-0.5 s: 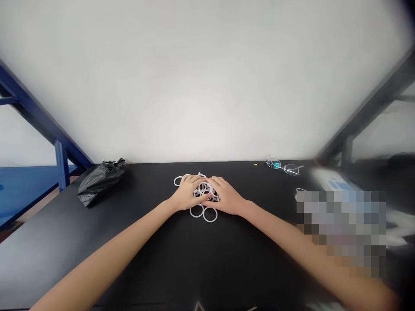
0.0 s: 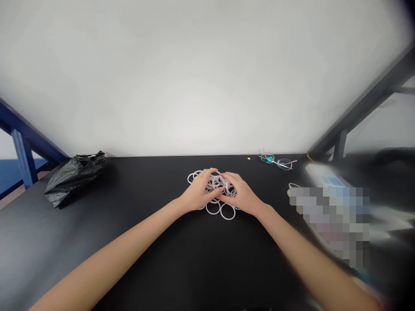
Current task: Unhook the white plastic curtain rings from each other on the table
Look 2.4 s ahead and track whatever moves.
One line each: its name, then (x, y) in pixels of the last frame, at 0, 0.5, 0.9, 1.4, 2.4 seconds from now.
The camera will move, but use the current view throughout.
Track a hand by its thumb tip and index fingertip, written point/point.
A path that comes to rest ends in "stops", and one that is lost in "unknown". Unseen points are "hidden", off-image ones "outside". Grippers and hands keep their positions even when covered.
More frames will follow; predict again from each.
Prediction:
small bunch of white curtain rings: hidden (192, 192) (187, 198) (185, 201) (162, 193)
left hand: (221, 187)/(219, 170) (192, 204)/(200, 194) (189, 202)/(190, 190) (184, 202)/(188, 194) (165, 178)/(170, 179)
right hand: (217, 195)/(218, 176) (212, 212)/(208, 191) (211, 205)/(205, 196) (210, 207)/(213, 210) (205, 204)/(198, 201)

